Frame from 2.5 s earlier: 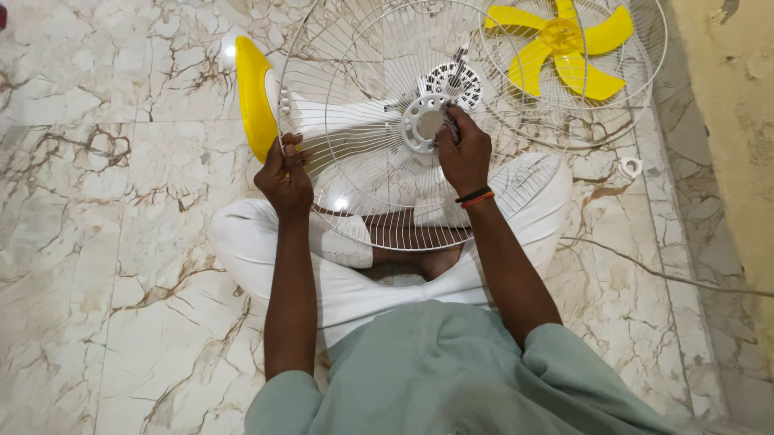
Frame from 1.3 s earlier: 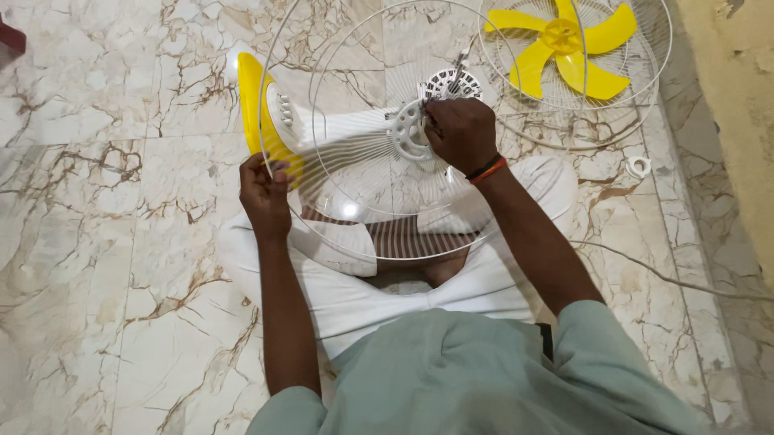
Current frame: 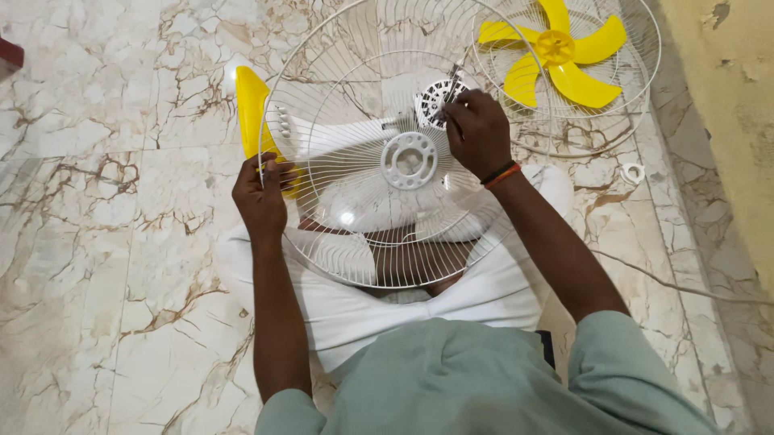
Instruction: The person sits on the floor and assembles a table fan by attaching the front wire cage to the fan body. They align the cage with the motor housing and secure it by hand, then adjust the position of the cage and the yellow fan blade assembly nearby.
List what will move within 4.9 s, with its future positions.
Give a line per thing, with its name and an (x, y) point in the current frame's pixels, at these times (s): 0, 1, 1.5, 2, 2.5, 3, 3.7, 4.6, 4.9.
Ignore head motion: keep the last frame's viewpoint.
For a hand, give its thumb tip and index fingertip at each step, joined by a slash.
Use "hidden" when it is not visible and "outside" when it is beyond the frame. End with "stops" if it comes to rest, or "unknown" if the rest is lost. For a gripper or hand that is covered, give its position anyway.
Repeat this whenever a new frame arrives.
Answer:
white wire fan grille with ring hub: (409, 157) (393, 134) (397, 137) (408, 141) (411, 150) stops
small grey cleaning cloth: (452, 106) (400, 122) (409, 187) hidden hidden hidden (486, 154) hidden hidden
left hand: (270, 163)/(275, 157) (267, 172)/(268, 168) (266, 175)/(255, 165) (277, 175)/(278, 162) (282, 174)/(281, 161) stops
right hand: (447, 118)/(446, 110) (409, 130)/(403, 127) (413, 195)/(407, 190) (364, 198)/(359, 189) (393, 54)/(388, 49) (349, 70)/(347, 70) (492, 169)/(487, 163) (343, 116)/(340, 115) (349, 223)/(346, 216)

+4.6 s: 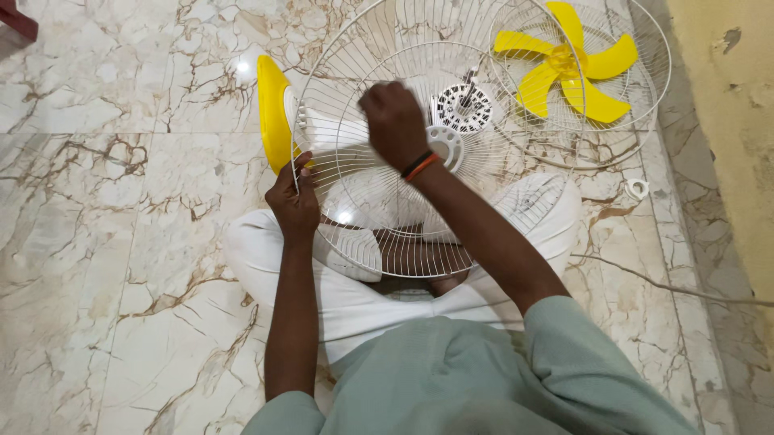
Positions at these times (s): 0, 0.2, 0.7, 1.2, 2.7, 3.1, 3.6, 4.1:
white wire fan grille with ring hub: (437, 149) (435, 151) (436, 150) (434, 150) (440, 144) (449, 134) (419, 182) (430, 173)
small grey cleaning cloth: hidden hidden (457, 154) hidden (563, 142) (604, 63) (508, 48) hidden
left hand: (304, 168)/(307, 156) (305, 170)/(308, 156) (305, 168)/(309, 156) (305, 169)/(308, 155) (317, 179)/(315, 167) (337, 259)/(326, 239) (346, 134)/(325, 89) unknown
right hand: (371, 111)/(368, 110) (366, 218)/(363, 212) (472, 163)/(463, 163) (536, 26)/(532, 30) (567, 142)/(564, 145) (602, 65)/(603, 69) (515, 50)/(513, 49) (472, 33)/(467, 31)

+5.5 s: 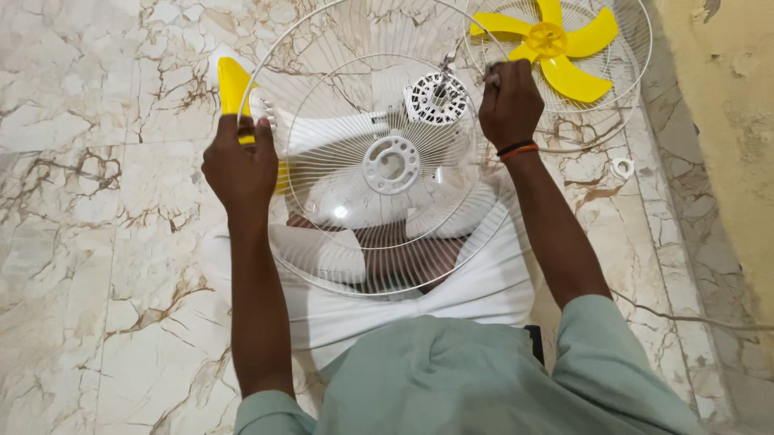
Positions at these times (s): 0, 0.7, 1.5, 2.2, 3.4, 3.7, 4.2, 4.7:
white wire fan grille with ring hub: (391, 162) (383, 177) (376, 171) (385, 175) (392, 157) (393, 152) (393, 151) (396, 158)
small grey cleaning cloth: (491, 76) (391, 24) (460, 77) (437, 54) (368, 26) (269, 141) (361, 100) (447, 62)
left hand: (262, 121)/(252, 126) (342, 17)/(322, 20) (246, 82)/(242, 104) (250, 157)/(256, 145) (271, 190)/(259, 147) (271, 192)/(258, 135) stops
right hand: (491, 77)/(492, 77) (400, 32)/(400, 28) (462, 81)/(462, 78) (440, 57)/(441, 53) (368, 38)/(365, 36) (286, 154)/(278, 146) (289, 129)/(288, 121) (460, 75)/(449, 64)

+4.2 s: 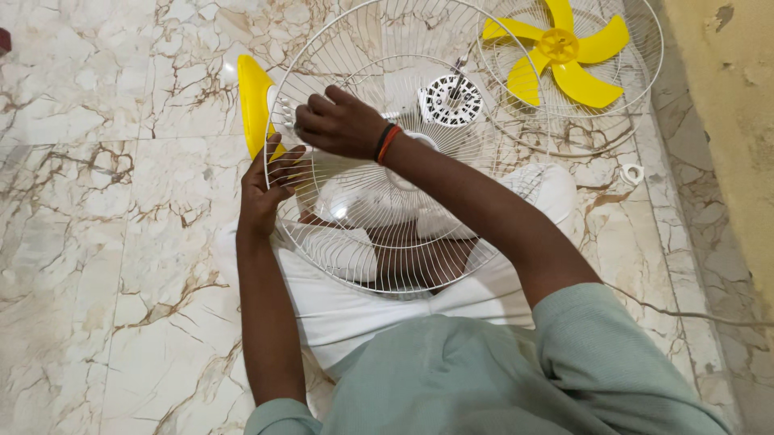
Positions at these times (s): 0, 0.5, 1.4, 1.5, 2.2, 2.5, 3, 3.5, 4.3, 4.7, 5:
white wire fan grille with ring hub: (410, 156) (413, 163) (407, 173) (408, 164) (411, 168) (408, 168) (409, 166) (407, 167) (407, 167) (408, 167) (411, 162)
small grey cleaning cloth: (381, 104) (467, 68) (394, 269) (389, 281) (365, 112) (395, 225) (407, 108) (446, 180) (440, 203) (452, 163) (460, 154)
right hand: (309, 131)/(308, 123) (480, 82)/(470, 71) (407, 287)/(406, 285) (397, 285)/(393, 283) (380, 123)/(367, 121) (402, 233)/(393, 223) (426, 114)/(413, 110) (456, 198)/(442, 190) (451, 210)/(441, 200) (459, 172)/(451, 161) (464, 165)/(457, 155)

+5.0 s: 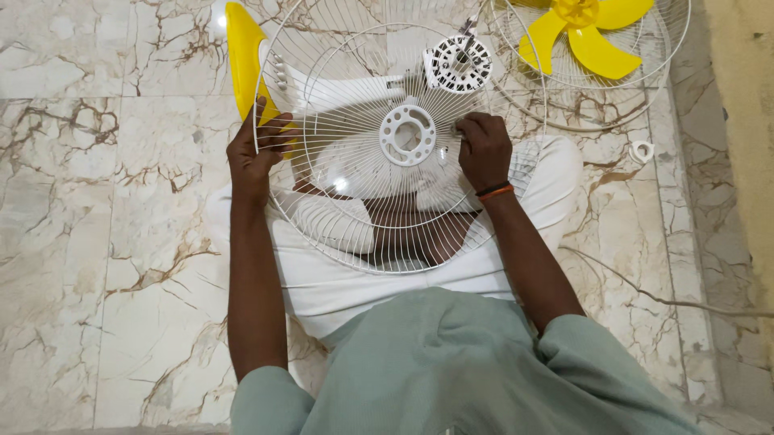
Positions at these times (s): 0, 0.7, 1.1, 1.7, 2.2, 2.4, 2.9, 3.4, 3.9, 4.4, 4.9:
small grey cleaning cloth: (460, 127) (441, 124) (421, 92) (381, 30) (398, 110) (387, 71) (378, 93) (336, 67) (380, 113) (326, 60) (363, 102)
right hand: (463, 139)/(457, 127) (448, 125)/(441, 116) (436, 62)/(431, 54) (392, 34)/(381, 32) (407, 114)/(395, 109) (400, 78)/(385, 74) (381, 106)/(375, 103) (343, 81)/(336, 79) (385, 130)/(378, 123) (339, 65)/(330, 69) (371, 117)/(362, 110)

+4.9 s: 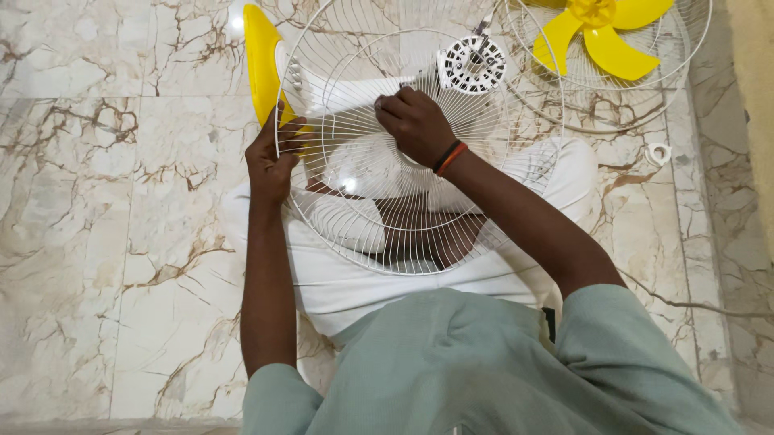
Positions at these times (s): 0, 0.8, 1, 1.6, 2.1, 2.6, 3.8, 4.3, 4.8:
small grey cleaning cloth: (381, 103) (338, 145) (361, 186) (468, 76) hidden hidden hidden (433, 225) (493, 38)
right hand: (389, 117)/(380, 111) (346, 168)/(341, 158) (373, 206)/(368, 197) (478, 94)/(467, 88) (503, 155)/(497, 148) (456, 221)/(455, 213) (325, 118)/(315, 110) (447, 245)/(445, 240) (507, 55)/(506, 58)

